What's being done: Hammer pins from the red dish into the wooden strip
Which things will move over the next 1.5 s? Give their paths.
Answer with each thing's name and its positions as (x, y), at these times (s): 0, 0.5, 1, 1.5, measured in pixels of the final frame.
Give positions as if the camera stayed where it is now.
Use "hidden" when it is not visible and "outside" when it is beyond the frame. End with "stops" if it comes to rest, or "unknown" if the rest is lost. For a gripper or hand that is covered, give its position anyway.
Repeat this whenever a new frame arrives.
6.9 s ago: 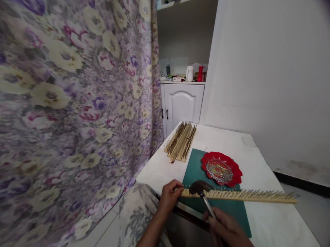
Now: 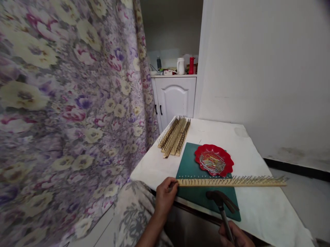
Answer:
claw hammer with metal shaft: hidden hidden (201, 200) (189, 189)

